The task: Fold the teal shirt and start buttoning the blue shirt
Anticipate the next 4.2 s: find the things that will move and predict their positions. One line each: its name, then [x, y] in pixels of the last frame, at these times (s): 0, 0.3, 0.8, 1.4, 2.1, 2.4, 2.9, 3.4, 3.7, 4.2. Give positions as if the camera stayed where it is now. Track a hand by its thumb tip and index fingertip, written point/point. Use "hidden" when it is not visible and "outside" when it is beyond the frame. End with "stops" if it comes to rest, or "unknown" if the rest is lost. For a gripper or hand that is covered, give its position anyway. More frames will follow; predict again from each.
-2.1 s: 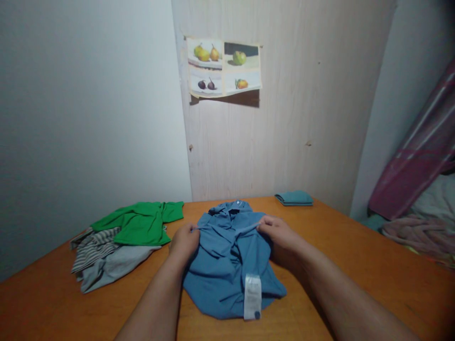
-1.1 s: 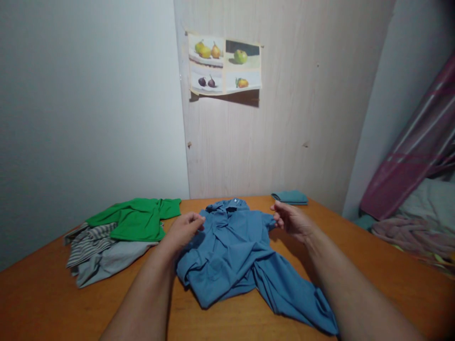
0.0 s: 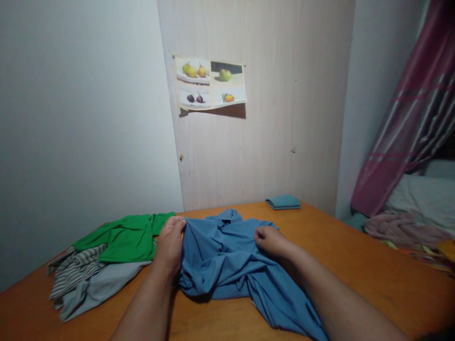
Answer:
blue polo shirt: [226, 260] [226, 251] [239, 290] [239, 292] [240, 286] [240, 286] [243, 299] [242, 294] [240, 288] [240, 287]
left hand: [187, 221]/[186, 223] [171, 220]/[170, 220] [189, 222]/[190, 228] [211, 250]/[199, 252] [198, 234]/[198, 239] [200, 224]/[194, 229] [213, 245]/[201, 253] [197, 232]/[198, 233] [191, 223]/[190, 224] [196, 219]/[199, 217]
right hand: [259, 241]/[259, 242] [275, 210]/[274, 210] [272, 208]/[267, 213] [250, 253]/[246, 240] [256, 229]/[251, 226] [256, 217]/[257, 227] [254, 238]/[260, 241] [259, 238]/[257, 237] [263, 219]/[260, 218] [265, 215]/[263, 211]

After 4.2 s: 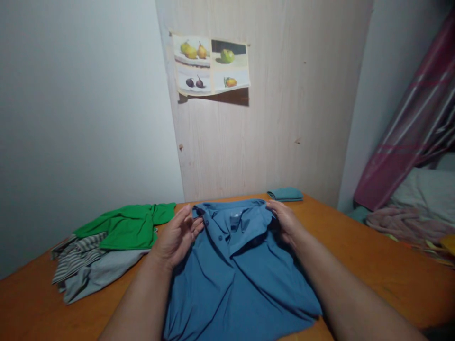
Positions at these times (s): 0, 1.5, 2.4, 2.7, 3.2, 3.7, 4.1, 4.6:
blue polo shirt: [238, 277] [243, 288] stops
left hand: [194, 209]/[197, 207] [224, 247]/[226, 248] [226, 234]/[225, 240] [230, 237]/[228, 239] [234, 240]/[232, 237] [238, 241]/[234, 238] [237, 244]/[233, 241] [232, 241]/[227, 237]
right hand: [265, 206]/[263, 203] [241, 252]/[231, 238] [242, 232]/[236, 230] [240, 238]/[235, 237] [240, 238]/[235, 236] [240, 238]/[238, 241] [240, 240]/[237, 239] [241, 230]/[242, 238]

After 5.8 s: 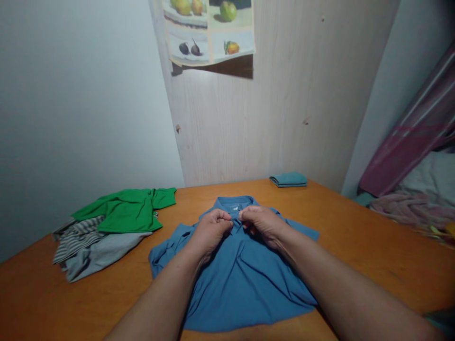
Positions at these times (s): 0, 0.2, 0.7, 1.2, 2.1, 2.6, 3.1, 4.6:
left hand: [234, 225]/[231, 220] [234, 225]/[231, 220] [235, 225]/[231, 221] [233, 223]/[231, 224] [231, 224]/[225, 218] [229, 225]/[222, 214] [228, 240]/[237, 230] [244, 241]/[245, 241]
right hand: [241, 219]/[241, 220] [240, 220]/[240, 222] [240, 220]/[240, 223] [237, 226]/[237, 228] [237, 227]/[235, 227] [236, 223]/[237, 226] [245, 212]/[245, 216] [251, 216]/[248, 213]

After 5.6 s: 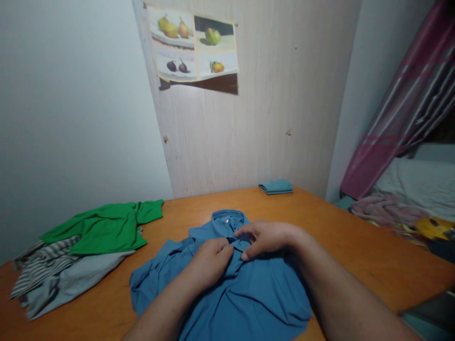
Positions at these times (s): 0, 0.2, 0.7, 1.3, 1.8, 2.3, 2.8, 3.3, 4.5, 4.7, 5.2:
left hand: [234, 248]/[229, 262] [239, 252]/[229, 267] [227, 264]/[234, 260] [231, 249]/[231, 251] [228, 235]/[226, 235] [225, 230]/[223, 235] [225, 232]/[223, 235] [225, 232]/[223, 234] [221, 237]/[215, 231] stops
right hand: [246, 261]/[234, 240] [250, 239]/[242, 232] [251, 249]/[242, 251] [241, 241]/[235, 242] [234, 232]/[234, 232] [233, 235]/[231, 234] [234, 234]/[226, 230] [236, 229]/[231, 229] [229, 239]/[227, 238] stops

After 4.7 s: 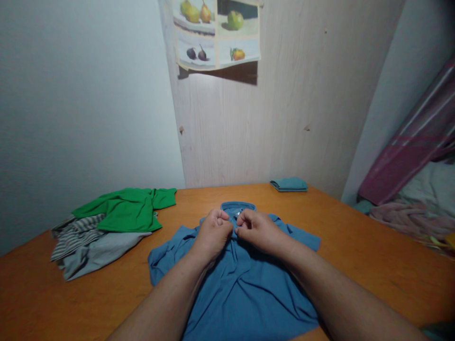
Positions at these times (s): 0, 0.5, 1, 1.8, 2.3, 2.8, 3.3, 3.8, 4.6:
left hand: [234, 227]/[228, 218] [236, 227]/[231, 220] [234, 227]/[225, 218] [235, 229]/[228, 218] [232, 230]/[227, 219] [234, 232]/[229, 219] [242, 241]/[237, 227] [248, 262]/[245, 263] [237, 226]/[234, 230]
right hand: [239, 231]/[240, 229] [241, 233]/[237, 231] [240, 229]/[240, 229] [240, 232]/[239, 231] [240, 231]/[238, 228] [242, 231]/[239, 226] [248, 211]/[250, 216] [243, 219]/[249, 230] [244, 220]/[249, 227]

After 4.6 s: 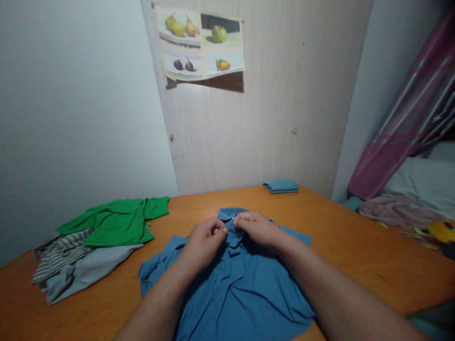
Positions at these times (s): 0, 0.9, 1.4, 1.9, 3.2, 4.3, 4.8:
right hand: [237, 225]/[241, 232] [247, 236]/[245, 238] [232, 241]/[230, 245] [237, 232]/[234, 234] [236, 231]/[239, 233] [232, 232]/[238, 234] [233, 235]/[236, 237]

